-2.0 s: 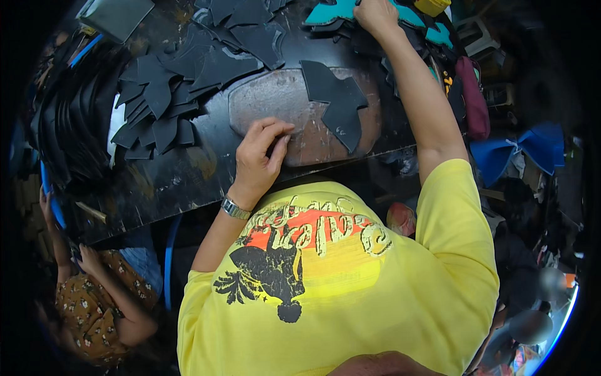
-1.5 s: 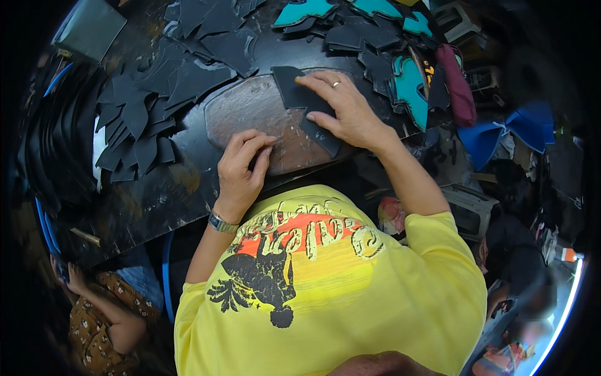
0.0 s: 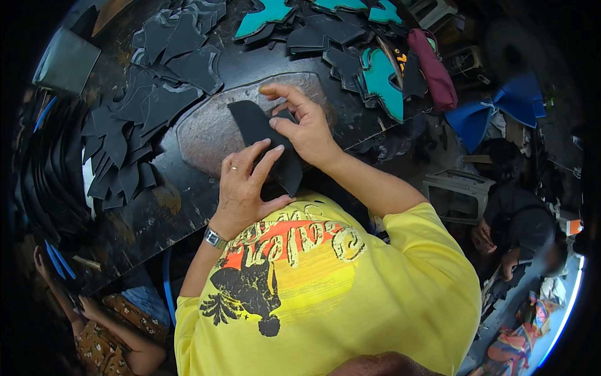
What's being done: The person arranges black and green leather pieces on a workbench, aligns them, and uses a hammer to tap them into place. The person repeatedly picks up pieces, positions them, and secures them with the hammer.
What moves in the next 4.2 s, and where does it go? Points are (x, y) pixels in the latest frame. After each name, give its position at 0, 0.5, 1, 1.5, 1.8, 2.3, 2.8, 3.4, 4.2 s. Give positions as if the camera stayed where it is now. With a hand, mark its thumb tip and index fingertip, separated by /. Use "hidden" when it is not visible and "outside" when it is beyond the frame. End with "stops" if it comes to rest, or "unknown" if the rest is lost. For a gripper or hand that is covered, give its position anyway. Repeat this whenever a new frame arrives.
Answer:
green and black leather piece: (266, 139) (250, 144) (294, 83) (341, 26) stops
left hand: (283, 193)/(280, 152) (204, 172)/(221, 153) (224, 166)/(228, 140) (236, 171)/(238, 161) (237, 170)/(239, 161) (231, 187)/(231, 179) (238, 187)/(239, 179) stops
right hand: (274, 123)/(261, 92) (291, 127)/(283, 78) (324, 72)/(329, 17) (361, 23)/outside (331, 53)/(335, 14) (356, 29)/(364, 1) (375, 16)/(399, 1) (381, 15)/(402, 4) (387, 6)/outside

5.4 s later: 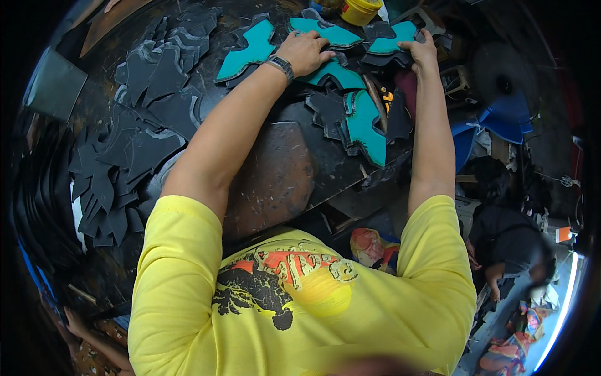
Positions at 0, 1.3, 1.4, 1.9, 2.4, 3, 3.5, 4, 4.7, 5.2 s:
green and black leather piece: (393, 39) (221, 193) (221, 191) (221, 191) (221, 191) (220, 190) (221, 191) (221, 193) (221, 190) (234, 183)
stack of black leather pieces: (383, 56) (192, 190) (191, 188) (190, 188) (189, 188) (189, 187) (192, 189) (191, 188) (192, 186) (207, 167)
maroon zip pouch: (406, 86) (412, 87) (404, 71) (392, 55) stops
orange-handled scissors: (387, 100) (387, 100) (387, 100) (387, 100) (387, 100) (387, 100) (403, 100) hidden hidden (402, 123)
wooden-handled hammer: (377, 101) (377, 101) (377, 101) (377, 101) (377, 101) (377, 101) (377, 101) (374, 76) (390, 69) (326, 148)
black leather scrap: (399, 119) (399, 119) (399, 119) (399, 119) (430, 104) hidden hidden hidden hidden hidden
left hand: (335, 55)/(324, 43) (218, 201)/(189, 160) stops
right hand: (396, 43)/(418, 29) (429, 97)/(436, 72) (420, 79)/(426, 56) (390, 110)/(411, 83) (436, 103)/(444, 84) (388, 99)/(400, 76) (399, 96)/(410, 81) (373, 82)/(380, 64) (395, 76)/(406, 51) (324, 145)/(326, 101)

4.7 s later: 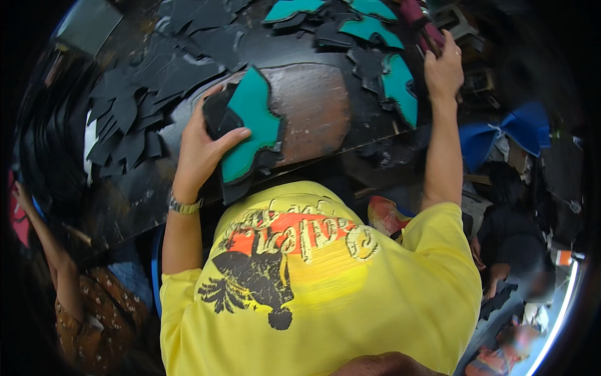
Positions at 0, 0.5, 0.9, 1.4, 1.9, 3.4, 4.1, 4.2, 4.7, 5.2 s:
green and black leather piece: (254, 120) (269, 114) (251, 132) (313, 73) (305, 86) (305, 86) (242, 61) (246, 73) stops
stack of black leather pieces: (223, 116) (233, 105) (219, 116) (212, 129) (195, 135) (192, 162) (172, 177) (175, 177) (174, 179) (168, 183)
large black wing-shaped leather piece: hidden hidden (226, 183) (233, 143) (230, 132) (293, 103) (259, 73) (254, 102) stops
small black leather piece: hidden hidden hidden hidden hidden (213, 148) (189, 158) (192, 157) (209, 144) (295, 140)
wooden-handled hammer: (428, 42) (369, 89) (372, 113) stops
left hand: (246, 131)/(224, 88) (263, 116)/(234, 65) (244, 117)/(235, 81) (222, 109)/(212, 79) (212, 118)/(192, 90) (200, 150)/(178, 126) (179, 161)/(153, 143) (184, 162)/(159, 143) (180, 162)/(156, 149) (160, 161)/(147, 154)
right hand: (431, 51)/(443, 31) (362, 94)/(371, 52) (291, 128)/(260, 121) (336, 66)/(346, 26) (264, 136)/(266, 80) (309, 88)/(310, 41) (288, 58)/(274, 27) (252, 88)/(231, 55) (254, 135)/(235, 79) (326, 110)/(308, 71)

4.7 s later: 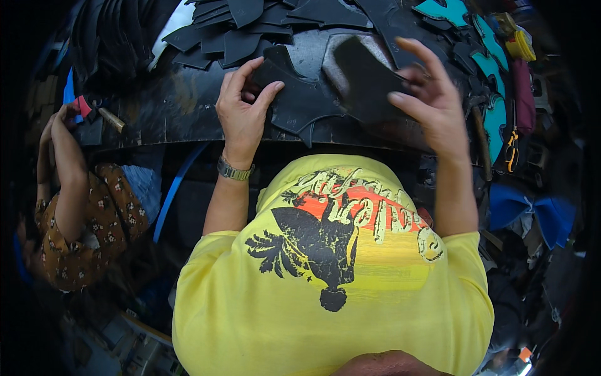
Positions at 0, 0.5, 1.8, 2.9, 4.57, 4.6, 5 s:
stack of black leather pieces: (293, 96) (289, 95) (278, 92) stops
large black wing-shaped leather piece: (422, 75) (422, 75) (422, 75) (422, 75) (479, 77) (476, 81) (443, 118)
small black leather piece: (368, 83) (419, 126) (434, 126) stops
small black leather piece: (296, 96) (293, 96) (323, 65) (240, 61) (361, 96) (361, 96) (357, 80)
left hand: (281, 86)/(262, 60) (263, 73)/(252, 59) (290, 93)/(249, 50) (229, 76)/(220, 57) (386, 37)/(390, 15) (387, 45)/(391, 22) (374, 110)/(382, 99)
right hand: (390, 101)/(397, 43) (440, 114)/(449, 76) (355, 76)/(357, 32) (308, 128)/(306, 66) (483, 83)/(493, 65) (484, 88)/(490, 66) (455, 112)/(455, 94)

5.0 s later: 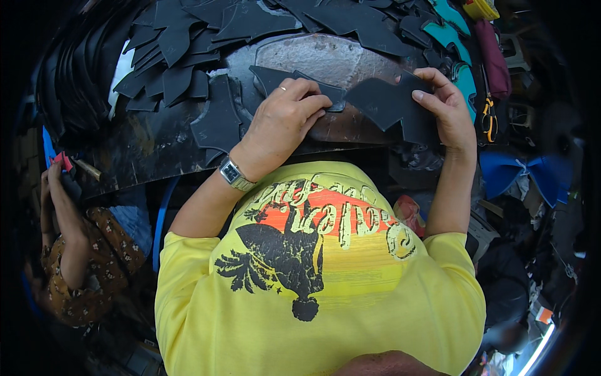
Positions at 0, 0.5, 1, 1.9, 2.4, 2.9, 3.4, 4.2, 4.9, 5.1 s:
large black wing-shaped leather piece: (394, 103) (352, 123) (343, 120) (343, 121) (340, 121) (338, 120) (324, 122) (311, 122) (322, 122) (334, 122)
small black leather piece: (296, 86) (310, 92) (308, 90) (308, 91) (307, 91) (310, 94) (302, 93) (301, 94) (301, 89) (301, 88)
left hand: (320, 113)/(326, 99) (326, 123)/(309, 114) (320, 117)/(307, 111) (320, 121)/(309, 111) (320, 122)/(310, 110) (321, 122)/(312, 108) (308, 133)/(294, 122) (282, 134)/(292, 109) (300, 133)/(310, 112) (312, 147)/(321, 118)
right hand: (409, 93)/(406, 74) (362, 100)/(366, 89) (358, 102)/(362, 94) (357, 109)/(362, 98) (358, 106)/(361, 92) (355, 112)/(356, 100) (343, 116)/(346, 95) (337, 147)/(323, 120) (334, 152)/(321, 120) (345, 156)/(337, 115)

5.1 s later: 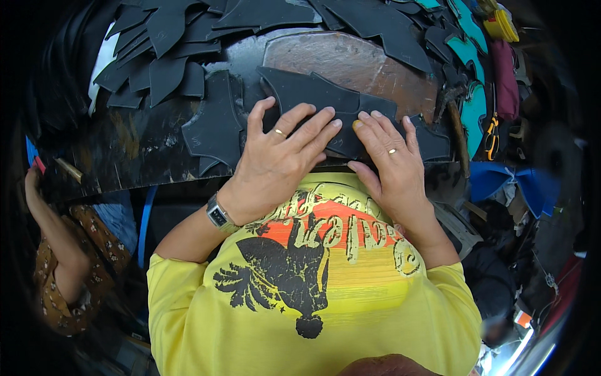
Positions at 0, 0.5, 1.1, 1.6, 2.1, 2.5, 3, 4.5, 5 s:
large black wing-shaped leather piece: (347, 136) (349, 136) (386, 137) (360, 191) (358, 177) (353, 157) (348, 151) stops
small black leather piece: (432, 141) (432, 141) (432, 141) (404, 129) (378, 120) (393, 116) (386, 115) (388, 114) (392, 116)
small black leather piece: (312, 91) (315, 88) (311, 103) (268, 147) hidden hidden hidden (243, 157) (236, 161)
left hand: (318, 157)/(331, 128) (339, 148)/(344, 114) (357, 126)/(359, 89) (358, 169)/(358, 151) (350, 150)/(350, 134) (341, 131)/(342, 111) (334, 135)/(344, 116) (330, 135)/(343, 119) (308, 152)/(338, 122)
right hand: (351, 168)/(350, 127) (349, 155)/(351, 104) (422, 145)/(434, 103) (396, 102)/(358, 75) (394, 135)/(383, 90) (387, 150)/(392, 101) (383, 141)/(385, 94) (381, 142)/(385, 97) (388, 159)/(392, 133)

